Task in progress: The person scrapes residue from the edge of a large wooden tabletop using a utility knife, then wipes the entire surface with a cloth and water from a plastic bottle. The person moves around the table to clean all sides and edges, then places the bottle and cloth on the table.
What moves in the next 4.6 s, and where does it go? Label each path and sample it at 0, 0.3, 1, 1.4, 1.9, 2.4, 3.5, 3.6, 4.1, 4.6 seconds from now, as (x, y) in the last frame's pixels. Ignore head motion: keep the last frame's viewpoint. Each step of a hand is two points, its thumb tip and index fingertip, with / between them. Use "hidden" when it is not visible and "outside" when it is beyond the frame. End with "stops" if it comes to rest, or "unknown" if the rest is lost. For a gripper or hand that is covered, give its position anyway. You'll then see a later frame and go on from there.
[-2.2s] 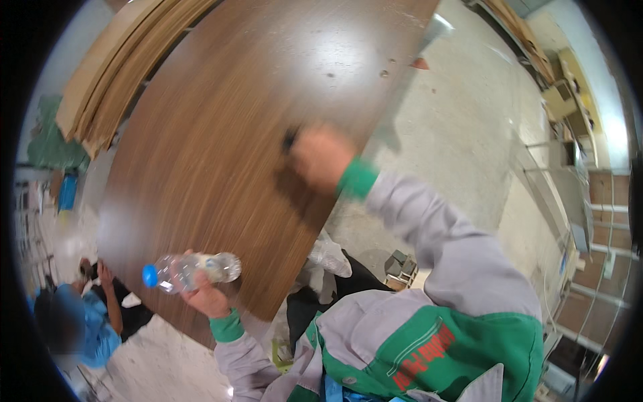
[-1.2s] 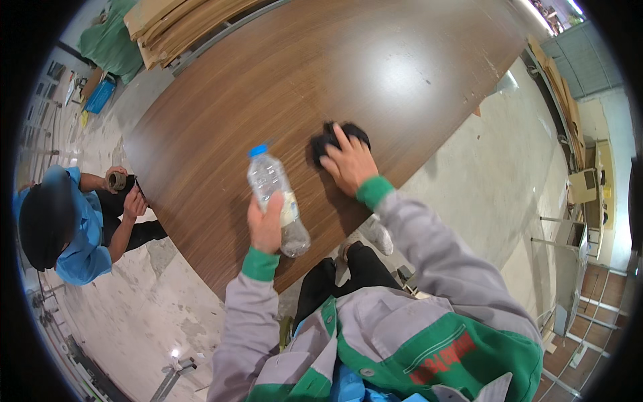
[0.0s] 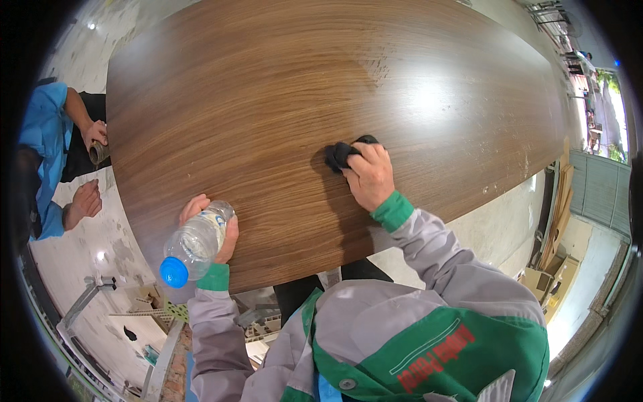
clear plastic bottle with blue cap: (199, 241) (196, 241) (196, 237) (198, 234) (198, 227) (197, 229) (259, 330) (254, 339) (256, 369) (226, 368)
black cloth: (350, 154) (347, 149) (318, 113) (351, 99) (289, 108) (280, 165) (189, 72) (211, 193) (178, 270) (231, 254)
left hand: (231, 216)/(206, 199) (230, 216)/(204, 199) (231, 215)/(205, 198) (235, 210)/(208, 193) (234, 208)/(206, 190) (234, 202)/(206, 186) (288, 308)/(256, 289) (281, 316)/(248, 298) (274, 343)/(244, 338) (259, 330)/(226, 320)
right hand: (341, 151)/(346, 146) (343, 145)/(345, 140) (319, 120)/(321, 118) (343, 118)/(346, 110) (296, 124)/(305, 116) (291, 170)/(292, 160) (203, 96)/(207, 89) (231, 200)/(224, 190) (204, 280)/(195, 279) (260, 275)/(247, 270)

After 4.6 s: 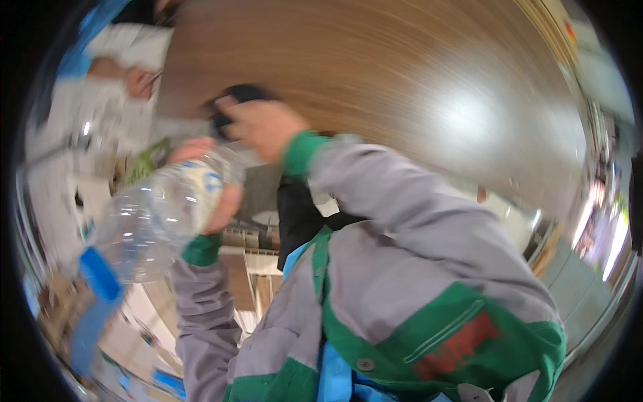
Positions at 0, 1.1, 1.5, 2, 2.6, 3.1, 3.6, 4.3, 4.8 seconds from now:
clear plastic bottle with blue cap: (166, 216) outside outside (441, 14) (446, 28) (429, 34) (429, 31) (415, 44) (384, 63)
black cloth: (238, 108) (500, 182) (502, 180) (512, 184) (493, 171) (526, 187) (508, 235) (510, 234) (448, 38)
left hand: (230, 184)/(201, 151) (327, 5)/outside outside (437, 49)/(432, 33) (443, 61)/(438, 43) (438, 63)/(429, 39) (453, 60)/(433, 41) (443, 65)/(426, 45) (417, 73)/(396, 52)
right hand: (255, 143)/(244, 134) (497, 164)/(497, 168) (503, 172)/(498, 172) (515, 183)/(504, 178) (504, 171)/(494, 168) (512, 175)/(512, 178) (525, 222)/(520, 223) (521, 214)/(518, 218) (438, 81)/(439, 71)

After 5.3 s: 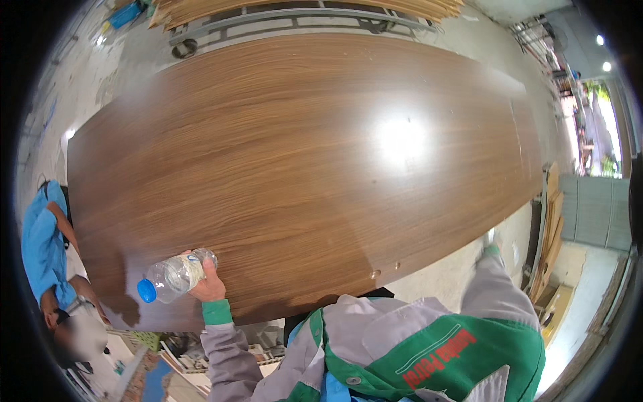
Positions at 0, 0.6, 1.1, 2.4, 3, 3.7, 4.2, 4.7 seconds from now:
clear plastic bottle with blue cap: (178, 275) (172, 291) (162, 284) (243, 398) outside (176, 387) (149, 383) (155, 318)
black cloth: (183, 173) (158, 163) (481, 219) (179, 227) (334, 171) (307, 104) (170, 258) (470, 325)
left hand: (206, 257)/(188, 251) (200, 271)/(177, 262) (190, 264)/(171, 258) (256, 382)/(235, 383) (217, 399)/(204, 393) (191, 372)/(172, 367) (166, 371)/(147, 359) (179, 312)/(159, 297)
right hand: (492, 224)/(495, 217) (157, 202)/(149, 187) (478, 211)/(483, 207) (218, 265)/(213, 263) (358, 197)/(349, 185) (259, 108)/(275, 90) (162, 277)/(157, 260) (500, 307)/(498, 308)

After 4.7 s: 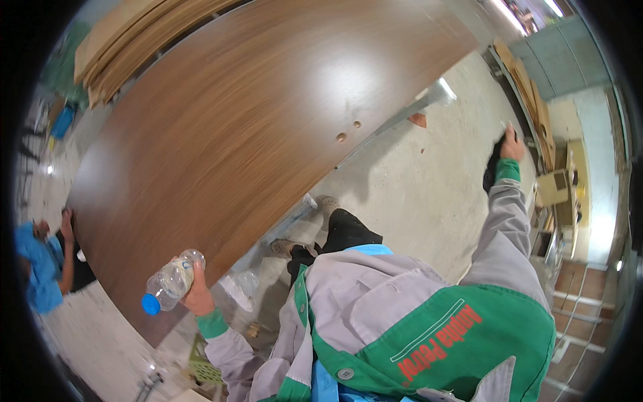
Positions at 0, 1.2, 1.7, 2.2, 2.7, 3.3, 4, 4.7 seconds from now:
clear plastic bottle with blue cap: (174, 281) (193, 169) (218, 148) (355, 26) (363, 30) (368, 33) (365, 40) (370, 35)
black cloth: (495, 163) (276, 123) (488, 81) (398, 25) (428, 57) (437, 33) (433, 35) (426, 21)
thin gray utility knife blade: hidden outside outside outside outside outside outside (360, 10)
left hand: (194, 265)/(173, 260) (223, 151)/(206, 167) (240, 130)/(221, 139) (371, 35)/(355, 27) (376, 38)/(360, 32) (379, 39)/(366, 31) (376, 44)/(360, 38) (380, 39)/(368, 34)
right hand: (507, 123)/(510, 133) (299, 102)/(287, 85) (492, 72)/(494, 72) (401, 27)/(400, 19) (442, 58)/(436, 47) (443, 27)/(442, 27) outside (422, 16)/(421, 10)

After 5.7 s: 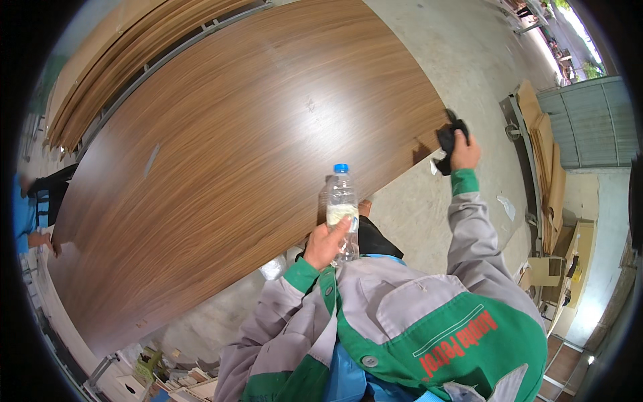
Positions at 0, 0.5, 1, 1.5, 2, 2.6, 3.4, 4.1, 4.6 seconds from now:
clear plastic bottle with blue cap: (342, 215) (306, 144) (213, 189) (213, 179) (209, 169) (213, 175) (219, 184) (225, 177) (239, 166)
black cloth: (449, 143) (317, 92) (318, 126) (350, 136) (346, 139) (305, 91) (324, 110) (303, 33) (302, 70)
left hand: (346, 220)/(350, 227) (310, 147)/(315, 153) (237, 166)/(216, 167) (241, 158)/(223, 160) (242, 153)/(221, 155) (244, 156)/(223, 157) (248, 159)/(226, 160) (254, 155)/(231, 154) (261, 155)/(240, 159)
right hand: (457, 130)/(457, 128) (305, 106)/(298, 88) (315, 134)/(300, 120) (353, 141)/(340, 133) (346, 141)/(347, 138) (309, 92)/(302, 90) (327, 110)/(317, 108) (289, 43)/(288, 29) (298, 79)/(289, 66)

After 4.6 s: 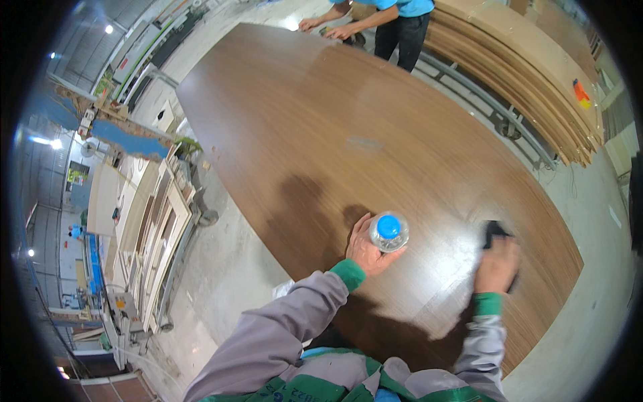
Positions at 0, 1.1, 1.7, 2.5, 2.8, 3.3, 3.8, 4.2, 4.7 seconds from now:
clear plastic bottle with blue cap: (388, 231) (336, 201) (293, 185) (314, 204) (382, 262) (380, 296) (373, 287) (382, 282) (390, 305)
black cloth: (498, 251) (408, 340) (376, 305) (473, 392) (527, 346) (528, 202) (522, 223) (522, 226) (515, 195)
left hand: (402, 252)/(395, 229) (356, 230)/(351, 209) (320, 211)/(306, 196) (340, 230)/(330, 215) (403, 281)/(402, 257) (407, 300)/(407, 275) (406, 290)/(399, 266) (412, 289)/(408, 268) (404, 318)/(405, 296)
right hand: (488, 253)/(500, 237) (390, 339)/(406, 330) (355, 301)/(372, 294) (474, 390)/(473, 395) (529, 346)/(521, 352) (509, 203)/(513, 201) (511, 222)/(513, 216) (512, 223)/(515, 219) (495, 180)/(505, 182)

